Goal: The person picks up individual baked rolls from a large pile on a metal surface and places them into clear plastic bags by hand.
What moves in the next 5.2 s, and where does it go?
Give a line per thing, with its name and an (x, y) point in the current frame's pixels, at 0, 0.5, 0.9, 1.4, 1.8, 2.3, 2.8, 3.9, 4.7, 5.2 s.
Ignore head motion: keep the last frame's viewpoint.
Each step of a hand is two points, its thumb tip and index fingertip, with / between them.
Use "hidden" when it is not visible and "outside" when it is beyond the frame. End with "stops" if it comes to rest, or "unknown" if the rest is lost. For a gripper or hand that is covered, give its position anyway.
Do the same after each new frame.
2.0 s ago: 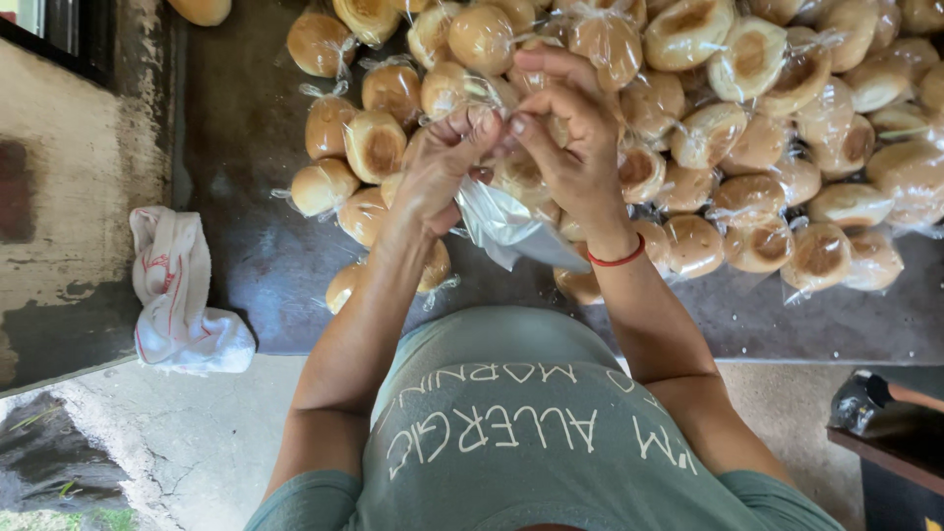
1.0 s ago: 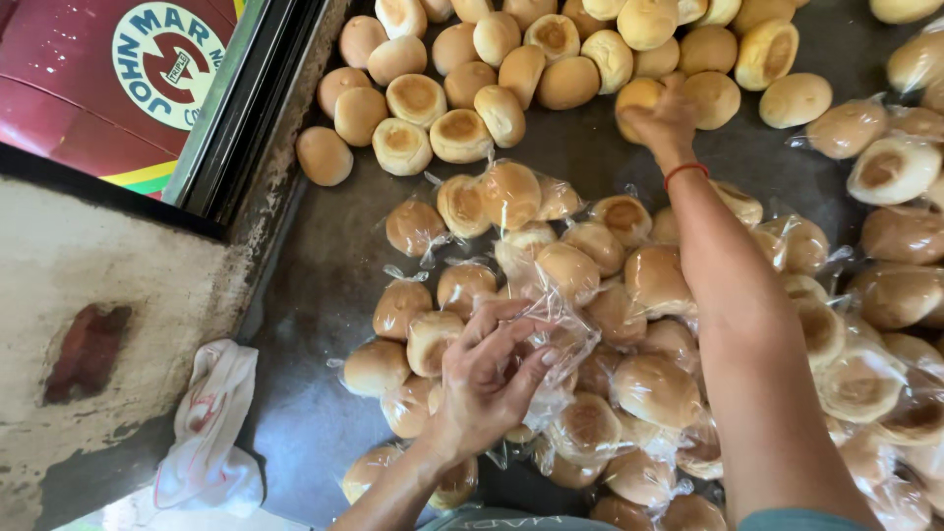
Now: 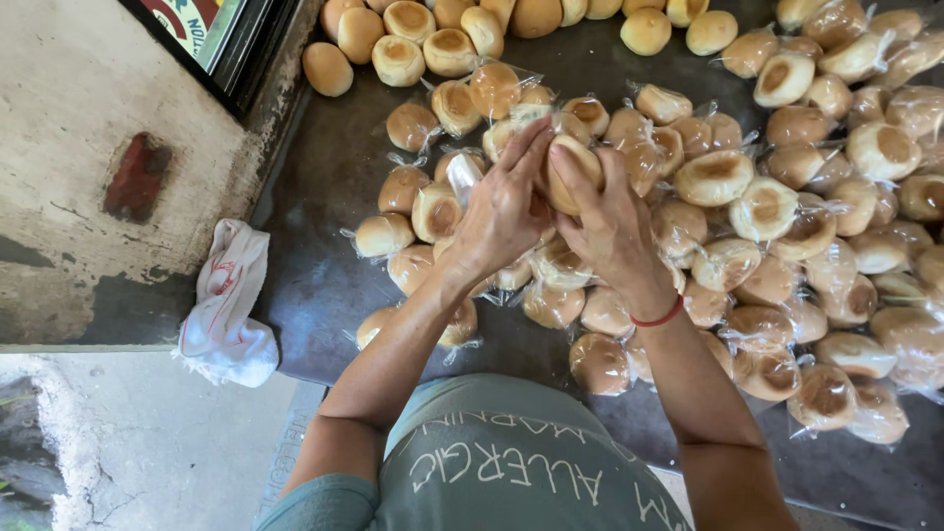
bunch of clear plastic bags: (465, 174) (494, 186) (518, 195) (449, 183) (439, 172) (500, 227) (557, 277) (555, 269) (417, 242) (298, 187)
golden bread roll: (572, 174) (589, 199) (590, 237) (568, 224) (577, 230) (581, 268) (582, 233) hidden hidden hidden
clear plastic bag: (534, 125) (548, 154) (560, 177) (575, 206) (582, 215) (582, 249) (583, 219) hidden hidden hidden
clear plastic bag: hidden hidden hidden hidden hidden hidden hidden (578, 231) (411, 161) (288, 145)
wrapped brown bread roll: (411, 127) (411, 127) (411, 127) (411, 127) (411, 127) (411, 127) (411, 127) (411, 127) (411, 127) (473, 96)
wrapped golden bread roll: (494, 89) (494, 89) (494, 89) (494, 89) (494, 89) (494, 89) (494, 89) hidden hidden (560, 73)
left hand: (536, 197)/(552, 121) (560, 229)/(577, 148) (571, 250)/(606, 196) (562, 203)/(571, 190) (574, 173)/(570, 171) (580, 233)/(581, 224) (586, 204)/(587, 199) (576, 210)/(580, 202) (384, 177)/(385, 176) (279, 168)/(290, 160)
right hand: (559, 211)/(560, 148) (578, 239)/(593, 165) (593, 234)/(597, 197) (625, 208)/(623, 217) (609, 213)/(614, 215) (594, 211)/(591, 207) (595, 208)/(604, 198) (607, 240)/(594, 242) (450, 157)/(462, 138) (476, 115)/(490, 83)

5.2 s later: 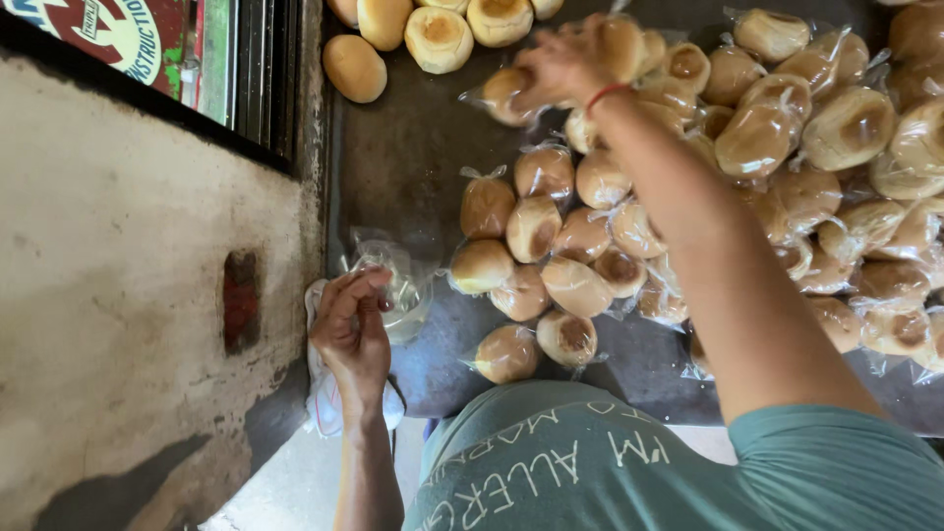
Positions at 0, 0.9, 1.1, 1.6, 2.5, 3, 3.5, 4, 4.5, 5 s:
bunch of clear plastic bags: (401, 302) (430, 243) (487, 226) (535, 339) (517, 359) (456, 316) (574, 389) (605, 255) (618, 359) (624, 346)
round golden bread roll: hidden (476, 72) (487, 135) (570, 249) (586, 343) (587, 320) (634, 332) (635, 315) (650, 324) hidden
clear plastic bag: (376, 258) (412, 181) (431, 151) (483, 205) (588, 314) (591, 307) (627, 319) (640, 303) (653, 309) hidden
wrapped brown bread roll: (512, 94) (660, 28) (660, 28) (660, 28) hidden hidden hidden hidden hidden hidden
wrapped golden bread roll: (619, 47) outside outside outside hidden hidden hidden hidden hidden hidden
left hand: (374, 286)/(385, 276) (429, 181)/(410, 153) (481, 185)/(466, 147) (535, 283)/(536, 226) (559, 297)/(559, 275) (567, 270)/(550, 275) (608, 296)/(605, 312) (657, 297)/(677, 294) (643, 293)/(644, 289) (638, 286)/(628, 232)
right hand: (520, 116)/(525, 70) (493, 70)/(492, 29) (506, 155)/(510, 99) (574, 294)/(618, 209) (627, 289)/(627, 290) (632, 298)/(630, 298) (628, 292)/(631, 288) (627, 269)/(632, 270) (659, 306)/(669, 296) (820, 265)/(807, 261)

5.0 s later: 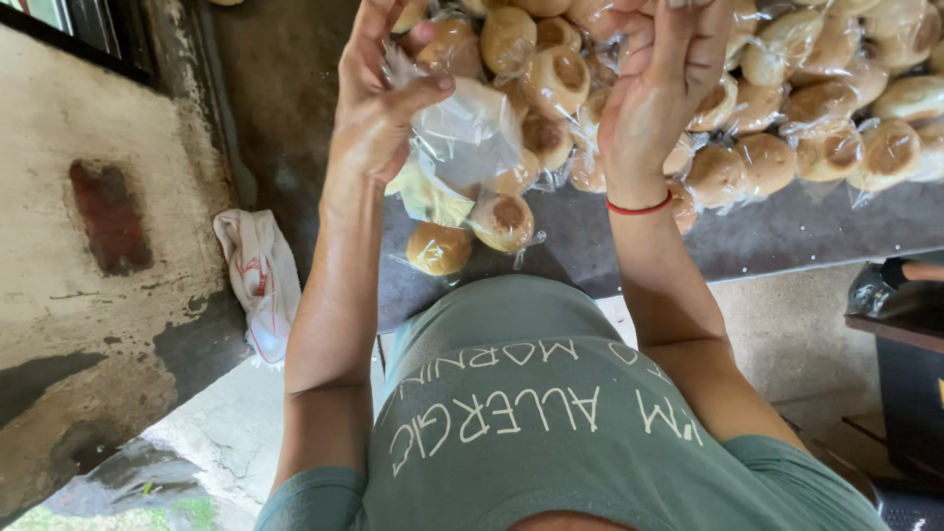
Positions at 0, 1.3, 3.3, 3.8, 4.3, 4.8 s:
bunch of clear plastic bags: (457, 148) (348, 61) hidden hidden outside outside
pale roll with dark toasted base: hidden hidden outside (246, 156) stops
oval golden bread roll: hidden hidden (265, 29) (306, 154) stops
small tan bread roll: hidden hidden outside (289, 90) stops
left hand: (451, 67)/outside outside outside outside outside outside
right hand: (645, 9)/(634, 10) outside outside unknown

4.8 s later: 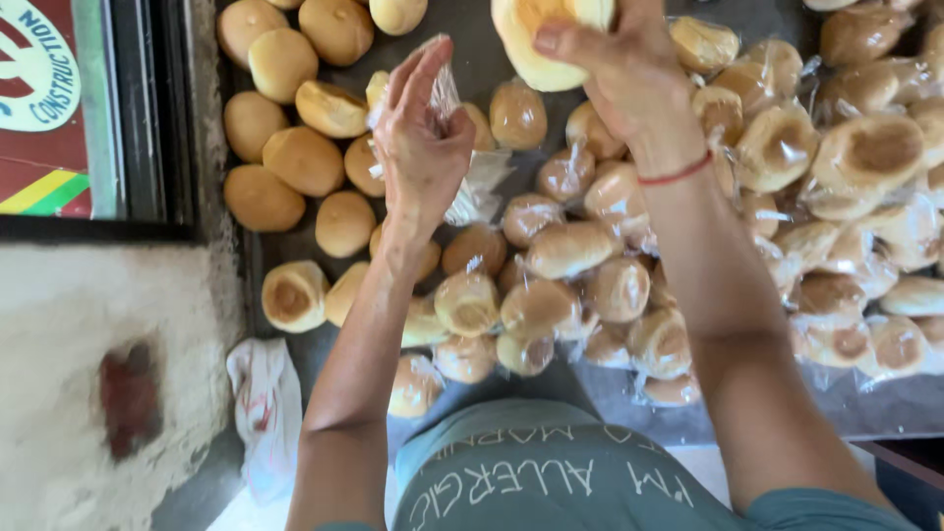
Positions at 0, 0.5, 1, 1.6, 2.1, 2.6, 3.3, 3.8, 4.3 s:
bunch of clear plastic bags: (475, 184) (498, 383) (516, 458) (460, 393) (498, 499) outside (484, 415) (537, 482) (519, 399)
pale bread roll with browned base: (552, 32) (623, 300) (607, 360) (536, 320) (568, 419) (636, 497) (578, 439) (566, 424) hidden
clear plastic bag: (440, 91) (520, 308) (529, 308) (538, 308) (571, 403) (637, 492) (583, 429) (567, 412) hidden
left hand: (454, 114)/(449, 45) (487, 302)/(527, 276) (533, 373)/(556, 331) (549, 371)/(582, 338) (526, 420)/(558, 401) (559, 465)/(556, 464) (589, 421)/(594, 412) (552, 379)/(546, 390) (462, 331)/(459, 337)
right hand: (562, 29)/(551, 4) (653, 338)/(591, 276) (597, 382)/(636, 318) (565, 324)/(573, 282) (591, 390)/(577, 377) (647, 472)/(647, 467) (603, 371)/(603, 371) (589, 392)/(587, 393) (609, 401)/(623, 369)

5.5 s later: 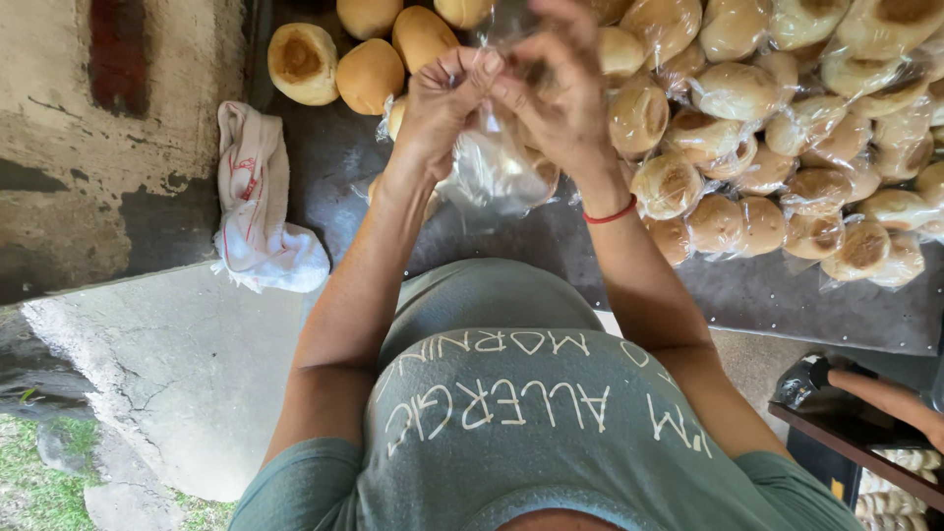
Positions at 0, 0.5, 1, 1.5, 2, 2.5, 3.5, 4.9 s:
bunch of clear plastic bags: (487, 170) (426, 73) (434, 84) (457, 96) (431, 19) outside outside (494, 116)
smooth golden bread roll: hidden hidden outside outside outside outside (558, 50) hidden
clear plastic bag: (494, 81) outside outside outside outside outside (563, 34) hidden
left hand: (484, 57)/(492, 75) outside outside outside (535, 33)/outside outside (572, 1)/outside outside

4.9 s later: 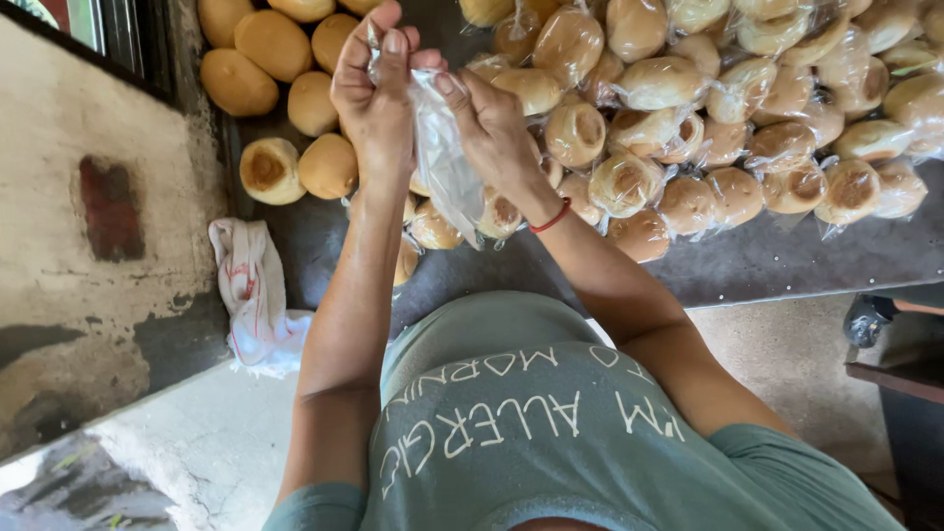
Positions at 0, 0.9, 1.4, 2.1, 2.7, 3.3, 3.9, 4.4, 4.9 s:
bunch of clear plastic bags: (445, 162) (426, 180) (220, 190) (265, 213) (295, 189) (219, 178) (387, 217) (293, 214) (187, 148)
bread roll with browned base: hidden hidden (371, 110) (359, 91) (360, 90) (423, 158) (412, 173) (418, 173) outside
clear plastic bag: hidden (450, 80) hidden hidden (328, 85) (413, 122) (392, 141) (401, 118) (377, 26)
left hand: (402, 29)/(402, 1) (424, 72)/(426, 73) (110, 115)/(83, 121) (331, 132)/(297, 71) (387, 146)/(381, 78) (356, 78)/(350, 77) (373, 86)/(387, 88) (430, 128)/(392, 100) (340, 44)/(324, 29)
right hand: (447, 82)/(445, 93) (470, 45)/(506, 19) (352, 135)/(346, 96) (411, 59)/(375, 73) (387, 85)/(384, 45) (423, 64)/(435, 76) (399, 125)/(398, 122) (411, 70)/(413, 78) (451, 27)/(442, 29)

